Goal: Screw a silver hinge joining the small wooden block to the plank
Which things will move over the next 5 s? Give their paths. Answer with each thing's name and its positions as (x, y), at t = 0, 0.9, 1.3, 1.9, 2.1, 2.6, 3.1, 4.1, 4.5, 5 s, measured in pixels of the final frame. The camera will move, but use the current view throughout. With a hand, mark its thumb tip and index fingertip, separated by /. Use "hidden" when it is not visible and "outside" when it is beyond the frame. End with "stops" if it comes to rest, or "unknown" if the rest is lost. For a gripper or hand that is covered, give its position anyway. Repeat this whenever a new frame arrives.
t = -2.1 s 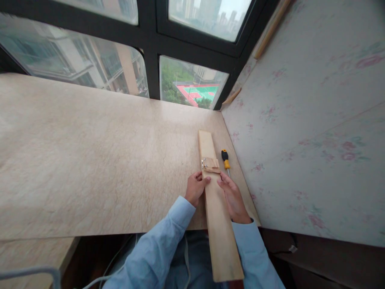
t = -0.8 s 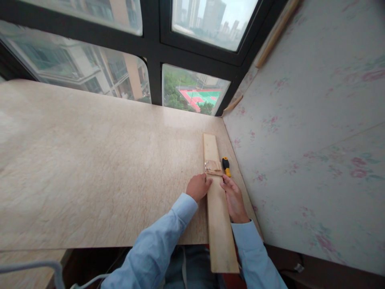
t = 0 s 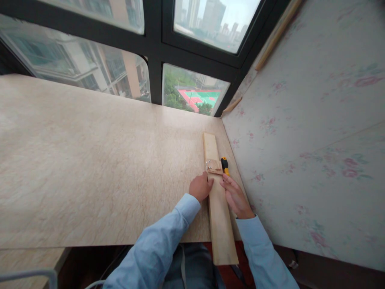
small wooden block with silver hinge: (215, 167) (198, 167) stops
left hand: (212, 179)/(208, 178) (207, 186)/(209, 181) (196, 192)/(200, 187) (160, 186)/(161, 188) (160, 187)/(162, 187) (157, 187)/(161, 185) stops
right hand: (220, 181)/(220, 173) (207, 186)/(208, 176) (205, 206)/(204, 196) (165, 184)/(164, 185) (163, 189)/(162, 191) (160, 193)/(159, 194) stops

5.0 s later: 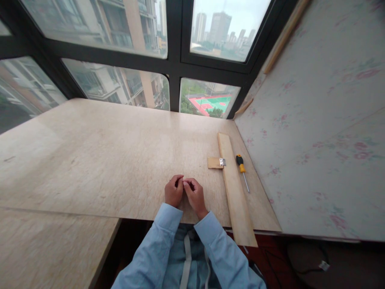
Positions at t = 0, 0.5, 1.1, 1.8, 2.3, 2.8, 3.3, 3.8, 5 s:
left hand: (181, 179)/(184, 177) (181, 179)/(184, 177) (181, 180)/(184, 177) (181, 181)/(184, 179) (181, 180)/(184, 178) (187, 173)/(188, 172) (187, 173)/(190, 173) stops
right hand: (185, 183)/(182, 182) (185, 182)/(183, 182) (185, 182)/(183, 182) (185, 182)/(183, 182) (186, 182)/(183, 181) (192, 179)/(188, 176) (192, 178)/(189, 177) stops

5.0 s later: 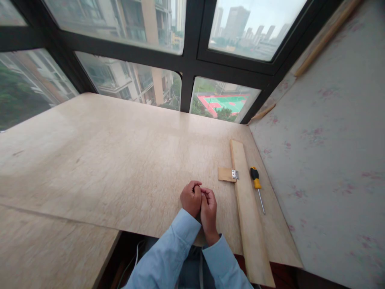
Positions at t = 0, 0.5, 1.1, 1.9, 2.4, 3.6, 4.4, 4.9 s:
right hand: (202, 192)/(199, 190) (202, 192)/(198, 190) (201, 192)/(198, 190) (201, 193)/(197, 191) (200, 193)/(197, 191) (202, 198)/(200, 196) (245, 181)/(242, 179) (238, 173)/(235, 173)

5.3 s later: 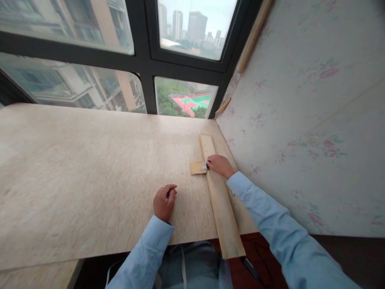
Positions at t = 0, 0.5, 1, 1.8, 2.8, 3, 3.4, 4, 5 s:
yellow and black screwdriver: (233, 193) (233, 193) (233, 193) (230, 171) (214, 157) (214, 155) (217, 149) (220, 148) (220, 148)
left hand: (172, 190)/(177, 188) (172, 191)/(177, 188) (172, 191)/(177, 188) (172, 190)/(177, 187) (172, 190)/(178, 188) (172, 191)/(177, 188) (180, 185)/(184, 183) (190, 179)/(193, 177) (190, 179)/(193, 177)
right hand: (208, 162)/(209, 165) (208, 163)/(210, 166) (211, 163)/(209, 166) (226, 162)/(227, 154) (215, 151)/(218, 144) (217, 152)/(220, 143) (219, 148)/(224, 139) (223, 148)/(229, 139) (222, 148)/(228, 140)

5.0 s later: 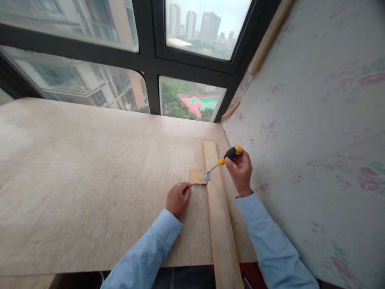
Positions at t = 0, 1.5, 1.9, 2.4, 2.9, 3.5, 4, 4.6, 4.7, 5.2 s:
left hand: (188, 188)/(192, 187) (238, 162)/(233, 151) (232, 163)/(231, 152) (230, 162)/(233, 151) (229, 157)/(229, 149) (230, 161)/(226, 155) (230, 164)/(224, 158) (226, 164)/(228, 156) (226, 160)/(221, 157) (230, 163)/(225, 158)
right hand: (225, 159)/(233, 150) (218, 164)/(217, 162) (215, 167)/(220, 158) (222, 164)/(217, 159) (223, 161)/(216, 157) (220, 163)/(218, 158) (217, 165)/(221, 159) (223, 164)/(221, 159) (220, 166)/(226, 159) (219, 163)/(225, 160)

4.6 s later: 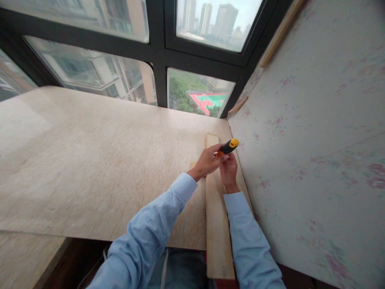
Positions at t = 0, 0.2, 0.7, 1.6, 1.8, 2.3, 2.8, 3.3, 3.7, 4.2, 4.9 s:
left hand: (226, 157)/(229, 150) (227, 153)/(222, 150) (230, 156)/(226, 151) (222, 155)/(221, 150) (213, 161)/(214, 158) (211, 197)/(214, 195) (210, 197)/(213, 196) stops
right hand: (223, 157)/(222, 153) (220, 158)/(227, 153) (220, 155)/(226, 153) (220, 156)/(223, 154) (220, 157)/(217, 150) (218, 156)/(221, 152) (214, 158)/(219, 152) (217, 157)/(224, 153) (212, 159)/(217, 156) (216, 158)/(213, 156) (214, 159)/(210, 156)

